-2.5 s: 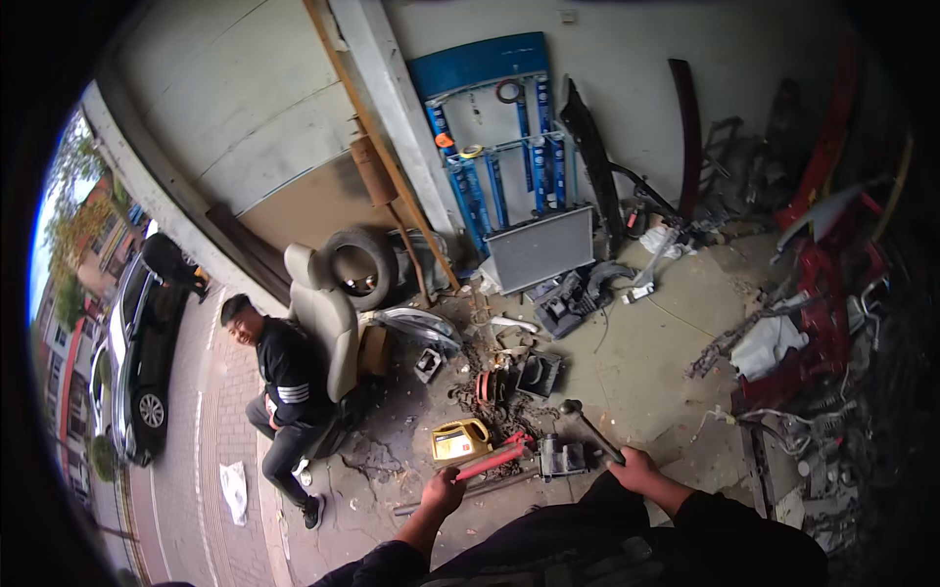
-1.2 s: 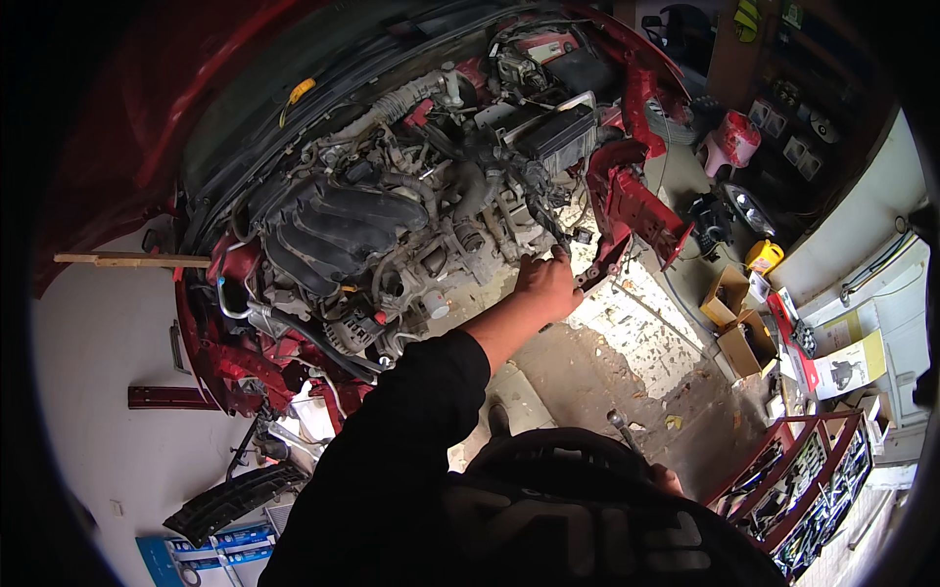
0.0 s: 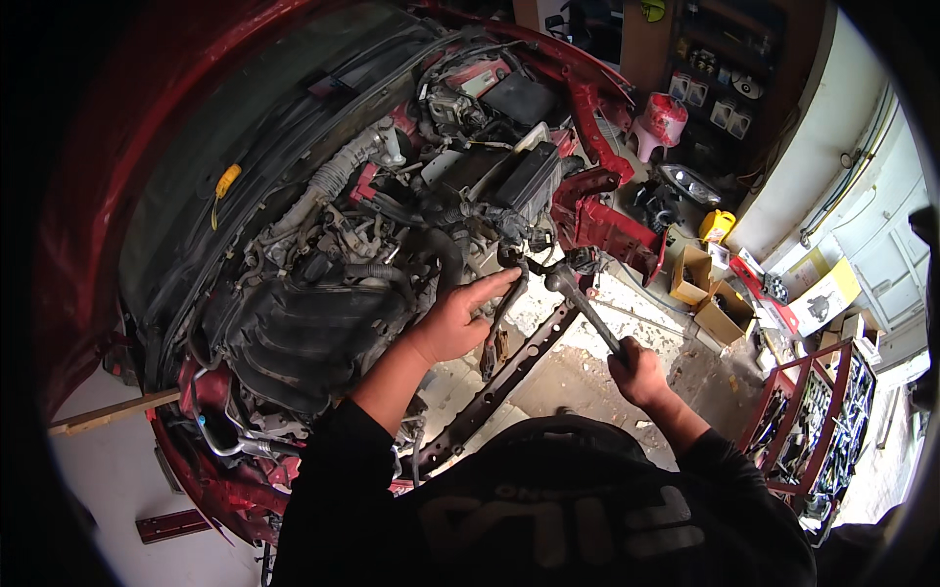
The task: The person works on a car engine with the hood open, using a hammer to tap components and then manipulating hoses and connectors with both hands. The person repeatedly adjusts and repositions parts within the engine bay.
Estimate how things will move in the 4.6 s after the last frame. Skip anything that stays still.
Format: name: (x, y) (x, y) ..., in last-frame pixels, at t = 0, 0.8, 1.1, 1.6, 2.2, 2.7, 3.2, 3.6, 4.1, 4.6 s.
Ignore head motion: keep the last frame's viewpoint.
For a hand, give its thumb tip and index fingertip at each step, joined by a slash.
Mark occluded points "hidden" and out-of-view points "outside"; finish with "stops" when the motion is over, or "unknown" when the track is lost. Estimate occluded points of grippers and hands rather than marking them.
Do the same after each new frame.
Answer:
hammer: (587, 311) (587, 316) (517, 356) (552, 355) (550, 365) (487, 371) (499, 380) (489, 386) (509, 345) (526, 384)
thick corrugated wiring harness with black plugs: (492, 220) (517, 203) (514, 194) (493, 218) (492, 216) (482, 214) (501, 208) (496, 203) (497, 199) (498, 207)
thin cable with orange and gray connectors: (507, 305) (470, 234) (469, 217) (466, 284) (402, 226) (403, 183) (414, 169) (410, 173) (412, 164) (416, 188)
left hand: (495, 320)/(519, 272) (521, 234)/(515, 210) (511, 214)/(494, 177) (500, 257)/(440, 233) (463, 205)/(448, 202) (480, 178)/(465, 187) (487, 170)/(475, 177) (485, 164)/(480, 173) (485, 155)/(484, 165) (481, 180)/(450, 196)
right hand: (610, 359)/(621, 356) (616, 363)/(628, 354) (556, 392)/(572, 390) (576, 393)/(589, 397) (577, 399)/(590, 398) (529, 376)/(537, 355) (540, 352)/(552, 328) (533, 355)/(547, 335) (548, 325)/(565, 310) (564, 397)/(585, 382)

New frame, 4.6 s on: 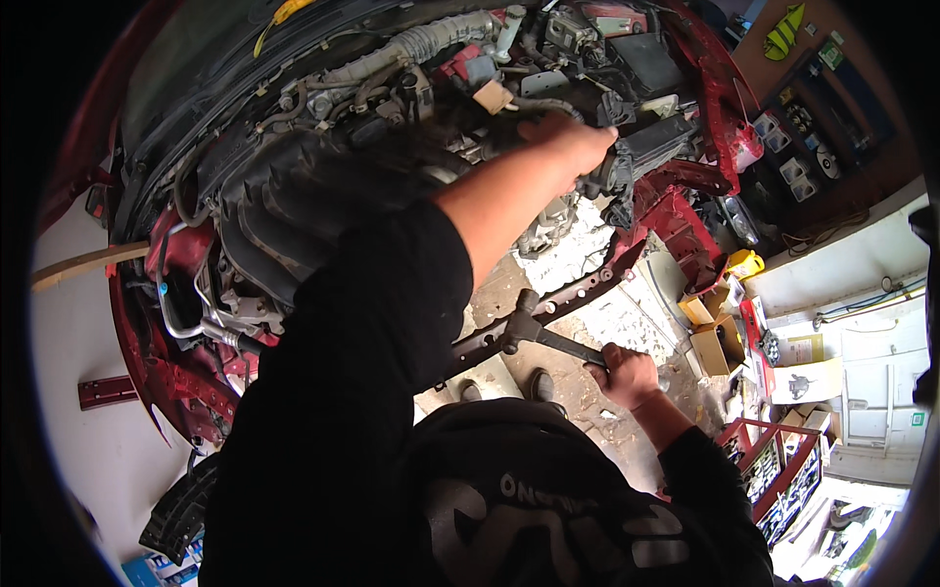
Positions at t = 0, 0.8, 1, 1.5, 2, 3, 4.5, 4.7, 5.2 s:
hammer: (555, 340) (655, 389) (656, 379) (635, 383) (629, 378) (605, 481) hidden hidden hidden
black fuse box with metal bracket: (654, 142) (654, 142) (654, 142) (654, 142) (654, 142) (654, 142) (640, 162) (645, 163) (657, 144)
thick corrugated wiring harness with black plugs: (611, 164) (586, 142) (586, 142) (586, 142) (586, 142) (586, 142) (586, 142) (586, 142) (545, 114)
thin cable with orange and gray connectors: (536, 106) (498, 211) (497, 214) (485, 222) hidden hidden hidden hidden hidden
black rubber radiator hose: hidden (541, 185) (540, 186) (524, 221) (502, 247) hidden hidden hidden hidden
left hand: (612, 132)/(564, 130) (592, 255)/(572, 227) (588, 261)/(571, 230) (569, 281)/(547, 253) (545, 279)/(529, 261) (521, 238)/(511, 184) (622, 189)/(611, 141) (626, 195)/(613, 153) (628, 197)/(613, 160)
right hand: (588, 366)/(610, 359) (669, 408)/(682, 411) (670, 398)/(684, 402) (647, 395)/(661, 403) (641, 393)/(652, 401) (590, 495)/(590, 498) (664, 119)/(659, 111) (667, 120)/(659, 111) (683, 102)/(678, 92)

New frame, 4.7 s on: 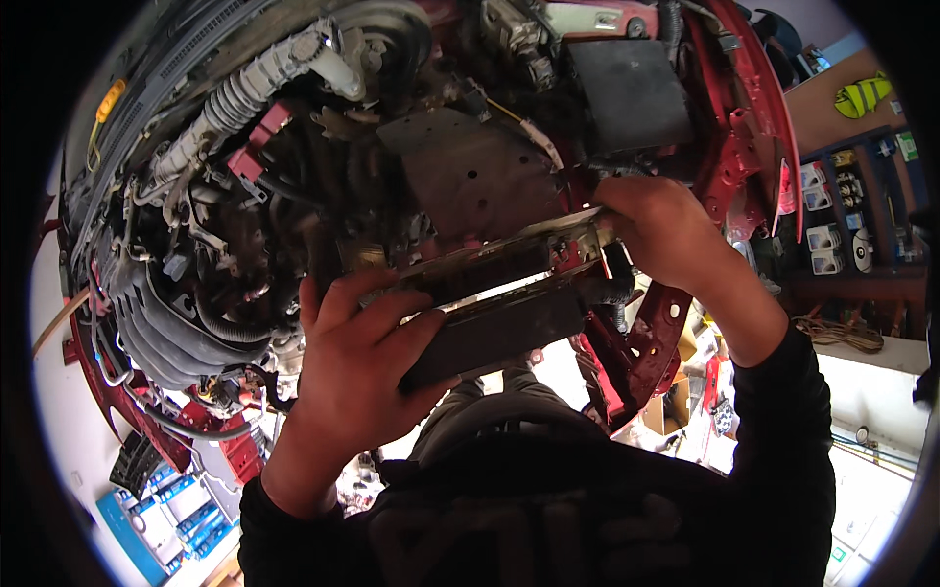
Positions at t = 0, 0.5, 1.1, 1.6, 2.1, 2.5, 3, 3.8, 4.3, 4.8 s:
black fuse box with metal bracket: (499, 329) (505, 335) (509, 325) (500, 320) (504, 332) (496, 335) (496, 338) (503, 342) (502, 318) (505, 308)
thick corrugated wiring harness with black plugs: (320, 257) (326, 255) (329, 242) (326, 247) (322, 254) (322, 260) (323, 269) (327, 269) (367, 311) (360, 321)
left hand: (438, 384)/(430, 323) (431, 394)/(428, 334) (426, 396)/(429, 336) (426, 386)/(426, 345) (427, 370)/(423, 350) (425, 387)/(410, 359) (421, 398)/(412, 367) (411, 387)/(367, 328) (350, 275)/(328, 231) (345, 328)/(345, 265)
right hand: (612, 222)/(602, 203) (650, 206)/(641, 190) (649, 212)/(635, 191) (644, 222)/(640, 201) (568, 371)/(576, 276) (561, 358)/(567, 281) (563, 370)/(574, 285) (567, 353)/(565, 275) (561, 334)/(561, 265) (561, 326)/(561, 258)

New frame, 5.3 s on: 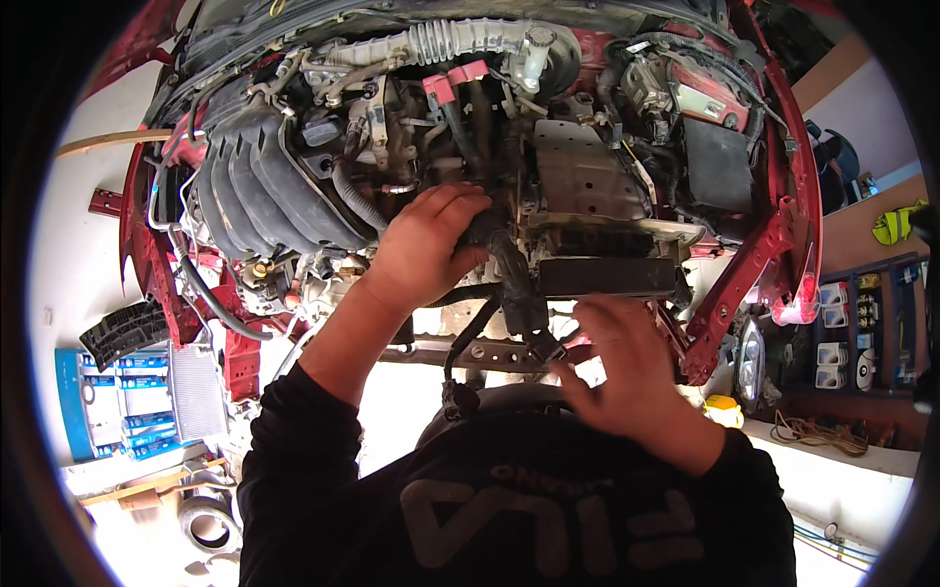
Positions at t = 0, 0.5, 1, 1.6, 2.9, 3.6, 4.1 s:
thick corrugated wiring harness with black plugs: (499, 247) (551, 130) (544, 100) (542, 105) (567, 140) (557, 147) (550, 144)
thin cable with orange and gray connectors: (366, 271) (366, 271) (366, 271) (366, 312) (410, 366) (377, 239) (383, 257)
left hand: (480, 252)/(486, 201) (501, 154)/(486, 136) (337, 286)/(330, 274) (414, 338)/(402, 322) (448, 378)/(448, 370) (418, 271)/(418, 252) (421, 293)/(417, 259)
right hand: (559, 358)/(584, 291) (627, 183)/(625, 123) (633, 126)/(623, 85) (635, 134)/(628, 92) (657, 201)/(660, 156) (628, 207)/(634, 163) (619, 203)/(625, 159)

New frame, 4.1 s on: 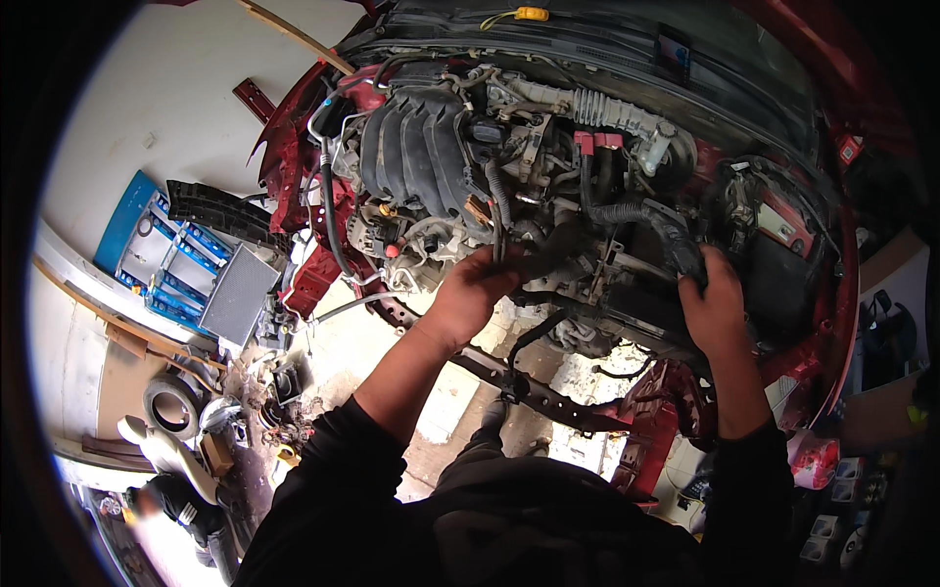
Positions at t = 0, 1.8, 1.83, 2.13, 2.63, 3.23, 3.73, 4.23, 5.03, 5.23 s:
thick corrugated wiring harness with black plugs: (649, 214) (638, 238) (638, 238) (623, 240) (650, 209) (647, 195) (642, 186) (640, 195) (633, 209) (646, 207)
thin cable with orange and gray connectors: (498, 238) (579, 196) (575, 194) (575, 199) (560, 201) (566, 202) (587, 206) stops
left hand: (512, 279)/(520, 255) (587, 193)/(597, 213) (587, 192)/(596, 215) (585, 191)/(590, 217) (574, 202)/(578, 222) (581, 241)/(565, 251) (614, 231)/(599, 242) (597, 225)/(587, 249) (562, 246)/(567, 222) (565, 246)/(571, 226)
right hand: (686, 276)/(701, 244) (615, 178)/(605, 141) (616, 175)/(607, 139) (629, 243)/(630, 217) (665, 215)/(663, 203) (648, 195)/(656, 190) (650, 176)/(662, 180) (647, 196)/(649, 188) (645, 210)/(630, 196) (667, 203)/(648, 196)

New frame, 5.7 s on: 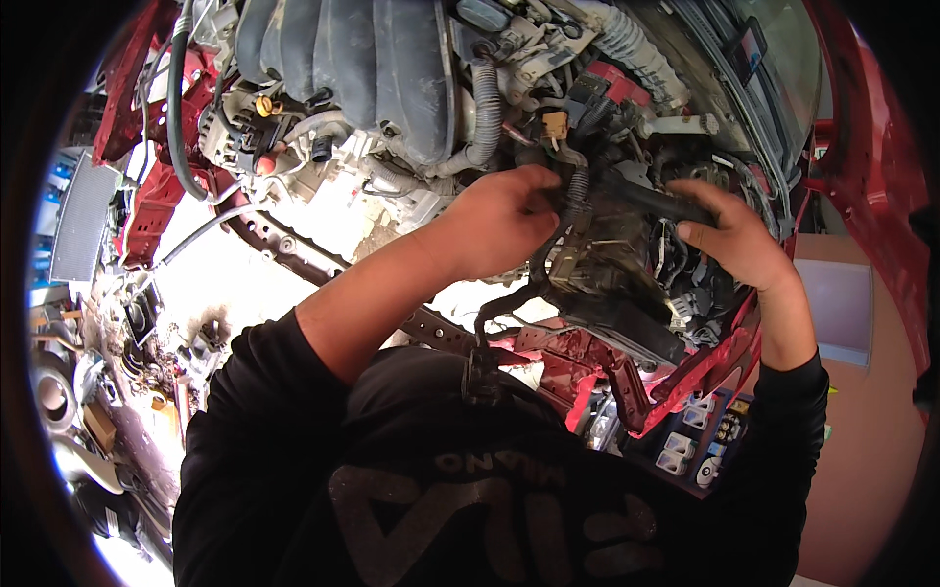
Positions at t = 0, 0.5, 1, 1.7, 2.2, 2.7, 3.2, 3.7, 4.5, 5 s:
thick corrugated wiring harness with black plugs: (654, 203) (641, 221) (610, 270) (584, 247) (576, 242) (548, 237) (539, 229) (572, 244) (574, 247) (567, 241)
thin cable with orange and gray connectors: (576, 164) (570, 209) stops
left hand: (547, 222)/(553, 181) (583, 242)/(626, 187) (576, 278)/(593, 249) (536, 224)/(559, 201) (571, 211)/(602, 200) (566, 213)/(583, 192) (554, 214)/(553, 211) (558, 213)/(580, 208) (564, 210)/(587, 205) (564, 204)/(587, 203)
right hand: (679, 228)/(669, 193) (647, 271)/(645, 217) (651, 312)/(630, 262) (639, 316)/(612, 268) (586, 325)/(581, 281) (603, 323)/(591, 316) (556, 322)/(552, 291) (603, 310)/(606, 293) (607, 326)/(597, 284) (588, 313)/(583, 282)

